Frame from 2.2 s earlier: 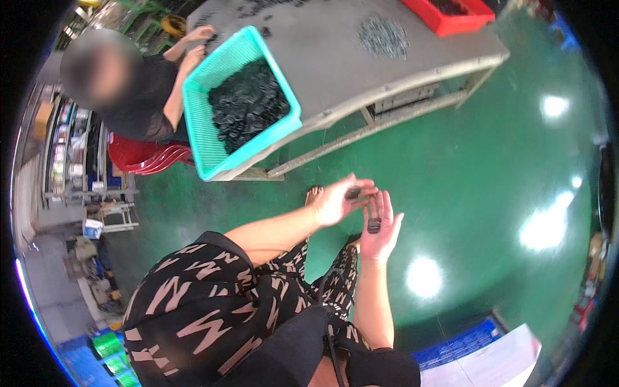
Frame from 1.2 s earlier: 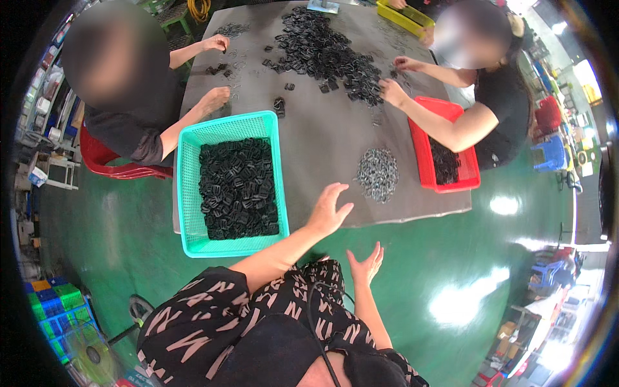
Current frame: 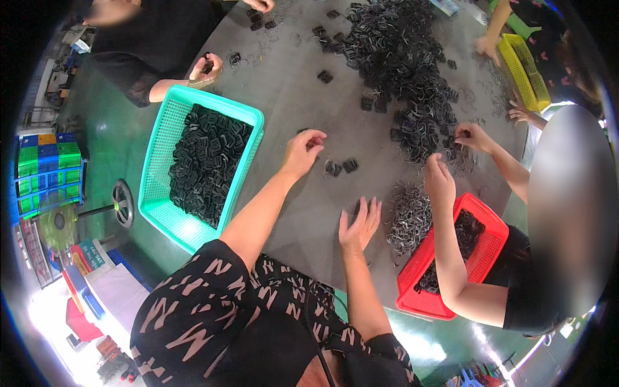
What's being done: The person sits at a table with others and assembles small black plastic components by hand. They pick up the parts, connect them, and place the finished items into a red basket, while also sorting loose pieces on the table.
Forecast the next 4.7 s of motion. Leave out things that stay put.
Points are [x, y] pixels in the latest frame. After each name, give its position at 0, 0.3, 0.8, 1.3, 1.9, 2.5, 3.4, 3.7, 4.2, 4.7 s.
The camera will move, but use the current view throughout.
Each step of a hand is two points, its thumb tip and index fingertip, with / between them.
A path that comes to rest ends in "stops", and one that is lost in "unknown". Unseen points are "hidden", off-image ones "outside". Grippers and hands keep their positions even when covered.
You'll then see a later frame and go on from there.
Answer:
black plastic buckle: [333, 168] [333, 168] [359, 176] [351, 176] [322, 176] hidden hidden hidden hidden hidden
black plastic buckle: [350, 165] [350, 165] [350, 165] [347, 165] [322, 167] hidden hidden hidden hidden hidden
black plastic buckle: [303, 131] [303, 131] hidden hidden [314, 178] hidden hidden hidden hidden hidden
small pile of black buckles and hooks: hidden hidden hidden hidden hidden hidden [344, 169] [330, 175] stops
left hand: [322, 150]/[323, 138] [328, 175]/[326, 168] [318, 140]/[314, 135] [316, 179]/[313, 165] [317, 158]/[317, 163] [294, 138]/[291, 123] [333, 156]/[329, 148] [323, 174]/[314, 168] [335, 146]/[331, 139] [331, 160]/[327, 152]
right hand: [345, 214]/[364, 198] [346, 196]/[361, 183] [368, 184]/[372, 185] [351, 182]/[361, 177] [327, 194]/[338, 180] [376, 199]/[403, 192] [352, 184]/[366, 174] [354, 188]/[364, 191] [357, 191]/[360, 187] [364, 179]/[365, 175]

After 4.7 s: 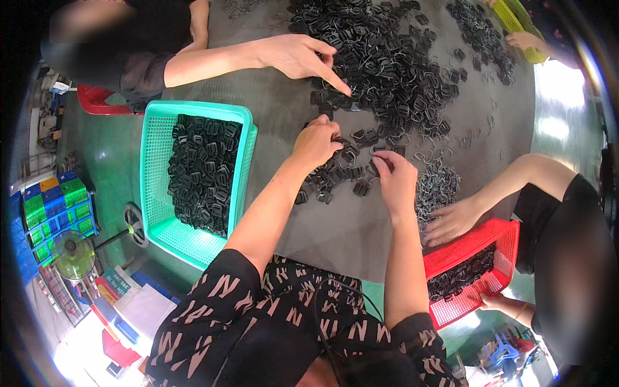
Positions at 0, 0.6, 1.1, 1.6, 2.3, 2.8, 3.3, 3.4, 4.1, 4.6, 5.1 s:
handful of black buckles: hidden [326, 107] [321, 126] [367, 136] [362, 137] [360, 172] [305, 174] [292, 175] [183, 183] hidden hidden
handful of black buckles: [378, 173] [375, 168] [383, 168] [399, 153] [382, 166] [385, 169] [389, 152] [390, 149] [230, 179] hidden hidden
left hand: [339, 147]/[334, 139] [326, 117]/[311, 108] [328, 140]/[331, 129] [365, 144]/[366, 133] [367, 144]/[364, 133] [360, 180]/[356, 167] [372, 185]/[370, 171] [366, 199]/[363, 185] [191, 178]/[174, 163] [311, 199]/[302, 195] [306, 156]/[304, 150]
right hand: [378, 162]/[379, 158] [373, 161]/[376, 159] [387, 159]/[383, 156] [392, 154]/[403, 150] [378, 160]/[387, 158] [386, 164]/[398, 165] [396, 152]/[400, 152] [383, 150]/[394, 146] [224, 190]/[227, 164] [326, 182]/[335, 178] [368, 186]/[375, 187]

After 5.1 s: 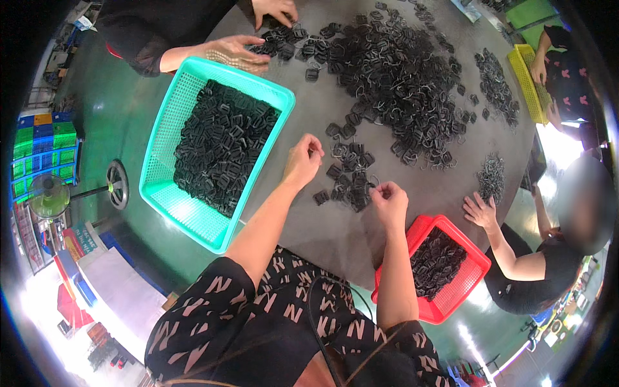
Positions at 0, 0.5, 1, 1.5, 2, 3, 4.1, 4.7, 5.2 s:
handful of black buckles: hidden [322, 123] [351, 116] [346, 102] [369, 116] [308, 136] [315, 139] [322, 149] [325, 152]
handful of black buckles: hidden [382, 185] [362, 148] [372, 160] [392, 180] hidden [383, 174] [349, 166] [354, 188]
left hand: [322, 151]/[321, 145] [340, 129]/[335, 122] [350, 121]/[342, 113] [349, 105]/[345, 99] [361, 123]/[356, 115] [316, 133]/[311, 130] [322, 136]/[320, 130] [330, 145]/[328, 141] [338, 151]/[339, 148]
right hand: [372, 191]/[377, 193] [385, 176]/[388, 178] [359, 152]/[367, 154] [367, 159]/[380, 156] [386, 173]/[392, 173] [343, 155]/[351, 146] [381, 174]/[382, 166] [332, 169]/[335, 157] [344, 163]/[343, 169]

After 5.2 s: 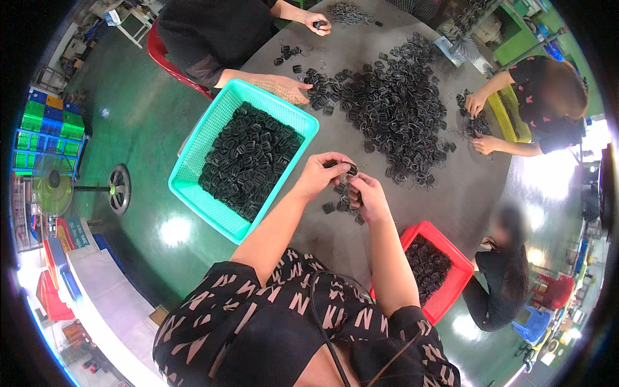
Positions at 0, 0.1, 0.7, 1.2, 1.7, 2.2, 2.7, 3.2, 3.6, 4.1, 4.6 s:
handful of black buckles: [339, 166] [338, 168] [347, 187] [330, 175] hidden hidden hidden hidden hidden hidden hidden
handful of black buckles: hidden hidden hidden hidden hidden [336, 188] [328, 180] [338, 189] [345, 196] [359, 196] [358, 195]
handful of black buckles: hidden hidden hidden hidden hidden hidden hidden hidden [382, 202] [364, 209] [371, 219]
left hand: [348, 166]/[349, 165] [348, 170]/[350, 169] [352, 186]/[351, 186] [339, 180]/[335, 178] [315, 152]/[316, 146] [334, 192]/[332, 182] [330, 186]/[327, 177] [343, 194]/[343, 188] [346, 199]/[340, 192] [355, 195]/[350, 189] [352, 199]/[355, 196]
right hand: [351, 177]/[350, 182] [355, 177]/[353, 179] [346, 200]/[345, 193] [360, 195]/[355, 193] [382, 205]/[383, 204] [349, 189]/[355, 182] [413, 230]/[422, 233] [368, 211]/[375, 205] [380, 199]/[384, 202] [362, 209]/[373, 209] [375, 219]/[379, 220]

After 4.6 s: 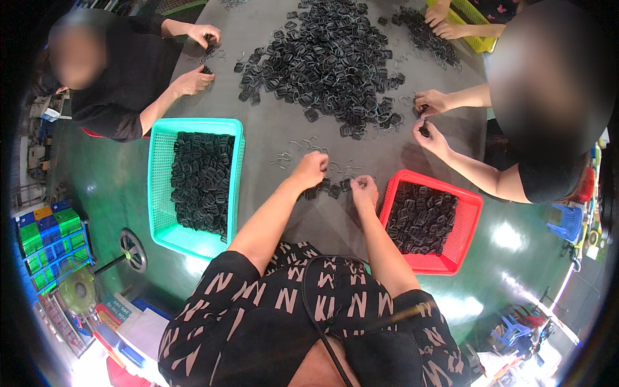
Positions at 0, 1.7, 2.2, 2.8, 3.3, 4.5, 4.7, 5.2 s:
handful of black buckles: [348, 184] [302, 191] [375, 186] hidden hidden hidden hidden hidden
loose metal hooks: [305, 153] [305, 153] [305, 153] [345, 172] [385, 165] stops
small pile of black buckles and hooks: hidden hidden hidden hidden hidden [321, 175] [304, 173] [304, 173]
left hand: [319, 173]/[321, 169] [300, 197]/[296, 185] [243, 192]/[226, 167] [341, 173]/[339, 150] [274, 161]/[261, 144] [305, 176]/[312, 164] [280, 142]/[279, 135] [282, 147]/[274, 146]
right hand: [352, 183]/[358, 182] [309, 197]/[313, 187] [367, 185]/[374, 185] [360, 221]/[366, 213] [274, 222]/[271, 202] [349, 165]/[363, 154] [348, 151]/[362, 143] [354, 145]/[359, 140]

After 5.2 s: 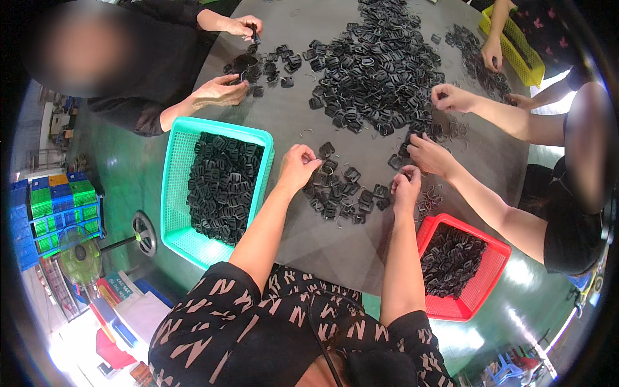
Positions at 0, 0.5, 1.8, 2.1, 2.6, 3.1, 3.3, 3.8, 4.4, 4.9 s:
handful of black buckles: [321, 159] [317, 163] [311, 172] [317, 178] [313, 181] [325, 182] [330, 182] [340, 183] [324, 172] [310, 163]
handful of black buckles: [406, 174] [392, 167] [363, 180] [370, 182] [363, 186] [357, 191] [363, 192] [360, 188] [367, 190] [380, 185]
left hand: [321, 165]/[312, 162] [319, 158]/[312, 155] [320, 171]/[312, 167] [326, 181]/[317, 177] [320, 184]/[312, 178] [324, 180]/[323, 171] [337, 187]/[337, 179] [340, 189]/[335, 181] [326, 174]/[325, 169] [326, 175]/[322, 165]
right hand: [398, 173]/[404, 169] [391, 170]/[397, 174] [357, 180]/[366, 179] [370, 180]/[376, 180] [360, 179]/[368, 179] [352, 201]/[363, 187] [357, 201]/[367, 189] [359, 193]/[365, 186] [365, 186]/[370, 180] [374, 190]/[374, 183]

